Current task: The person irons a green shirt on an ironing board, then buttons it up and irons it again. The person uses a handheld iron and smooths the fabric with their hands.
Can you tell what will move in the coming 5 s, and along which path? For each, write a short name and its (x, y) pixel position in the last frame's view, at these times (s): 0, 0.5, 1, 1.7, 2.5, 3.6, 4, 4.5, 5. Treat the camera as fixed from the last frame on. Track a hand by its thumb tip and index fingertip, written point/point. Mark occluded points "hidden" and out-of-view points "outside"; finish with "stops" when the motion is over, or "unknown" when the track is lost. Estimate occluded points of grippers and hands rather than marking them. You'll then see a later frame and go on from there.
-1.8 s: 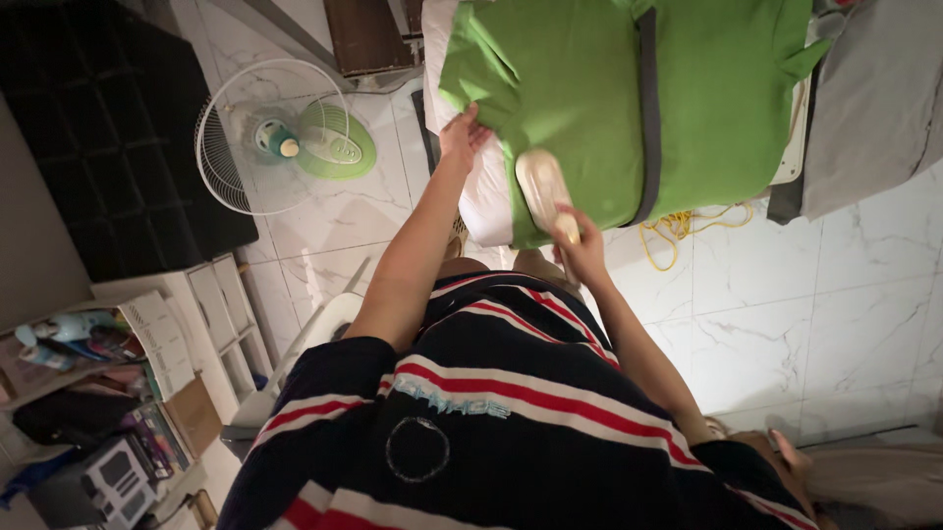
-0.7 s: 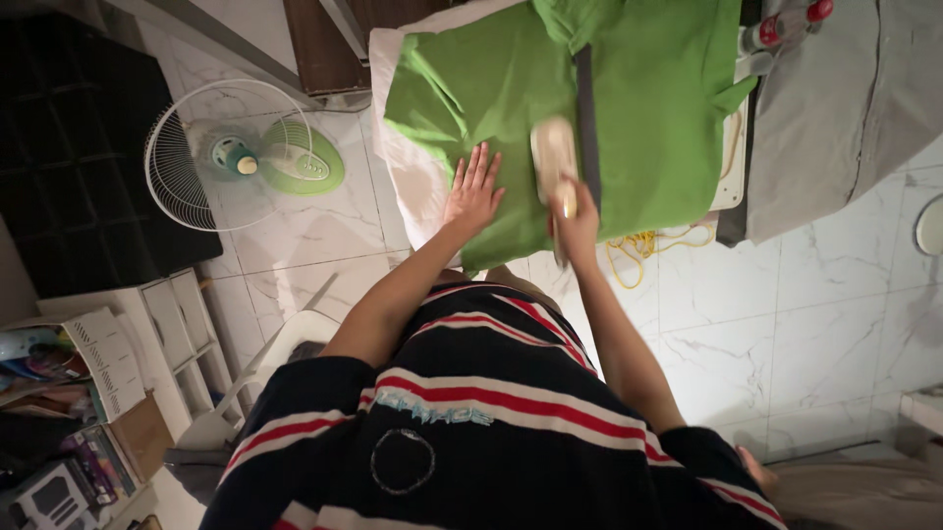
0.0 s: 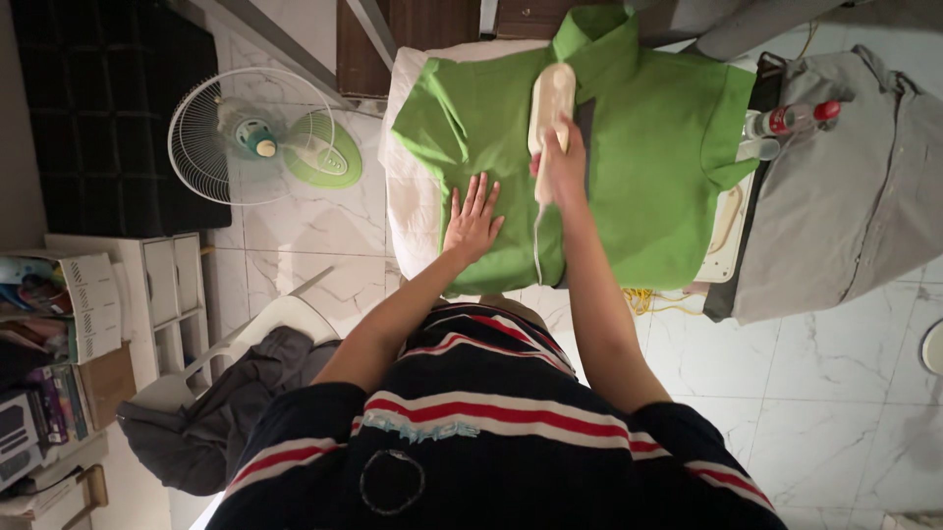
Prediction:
cream handheld iron: (551, 121) (547, 170) (552, 176) (541, 135) (533, 91) (543, 58) (549, 104) (549, 147) (566, 131)
green collared shirt: (578, 162) (578, 162) (578, 162) (580, 128) (580, 136) (573, 125) (573, 125) (573, 125) (589, 164)
left hand: (502, 218)/(495, 182) (507, 214)/(500, 178) (492, 182)/(488, 155) (418, 103)/(403, 98) (445, 73)/(425, 49) (494, 105)/(492, 69) (492, 109)/(491, 72) (492, 107)/(491, 70) (463, 198)/(453, 188)
right hand: (548, 134)/(556, 117) (550, 182)/(552, 162) (558, 183)/(559, 165) (559, 141)/(554, 126) (545, 103)/(539, 88) (545, 66)/(550, 55) (551, 108)/(553, 97) (551, 158)/(551, 145) (564, 140)/(569, 130)

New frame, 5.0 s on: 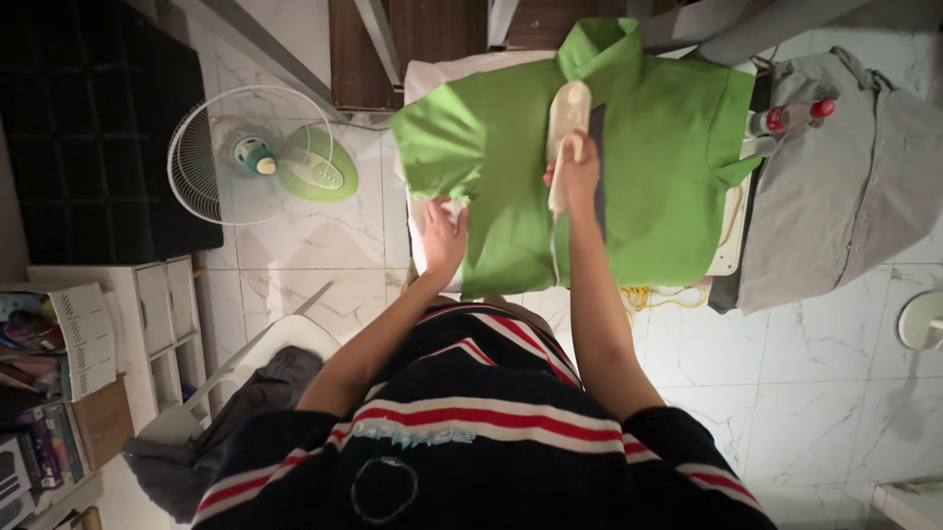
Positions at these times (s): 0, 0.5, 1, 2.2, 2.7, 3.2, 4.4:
cream handheld iron: (567, 135) (535, 256) (507, 243) (546, 250) (569, 235) (565, 127) (566, 156)
left hand: (466, 208)/(454, 198) (472, 208)/(463, 210) (430, 196)/(420, 198) (507, 224)/(505, 186) (509, 223)/(509, 185) (518, 213)/(509, 177) (518, 165)/(508, 130)
right hand: (566, 144)/(570, 134) (544, 268)/(544, 251) (514, 257)/(514, 239) (541, 269)/(547, 255) (568, 252)/(572, 237) (563, 140)/(567, 125) (582, 161)/(574, 148)

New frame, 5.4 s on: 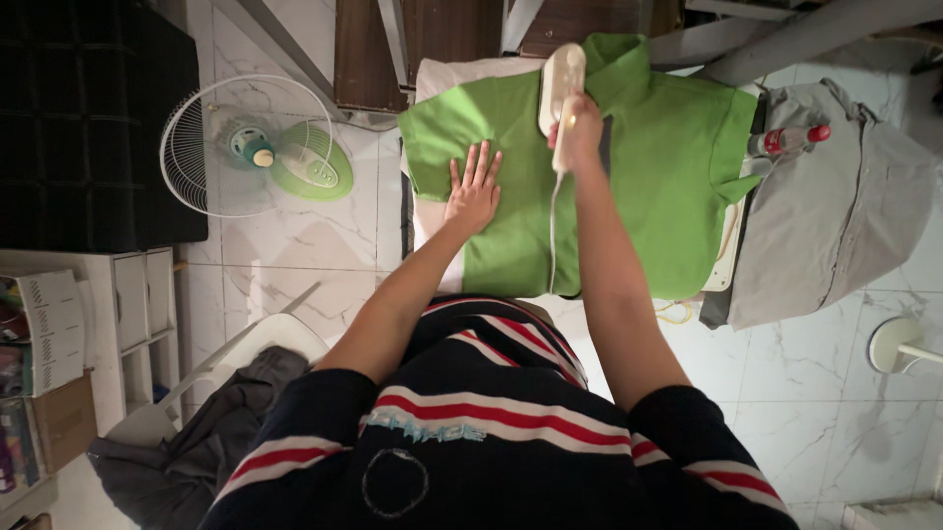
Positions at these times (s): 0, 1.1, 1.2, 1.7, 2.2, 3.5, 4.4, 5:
cream handheld iron: (561, 102) (513, 227) (503, 268) (577, 198) (589, 258) (632, 154) (680, 178) (671, 249)
left hand: (498, 187)/(497, 152) (435, 186)/(420, 159) (435, 185)/(420, 156) (514, 226)/(516, 192) (509, 203)/(513, 169) (527, 246)/(522, 214) (579, 256)/(582, 223) (563, 244)/(569, 209)
right hand: (576, 101)/(568, 94) (531, 247)/(523, 236) (522, 290)/(518, 275) (583, 217)/(582, 202) (609, 277)/(603, 258) (641, 165)/(637, 146) (696, 197)/(691, 179) (689, 273)/(686, 253)

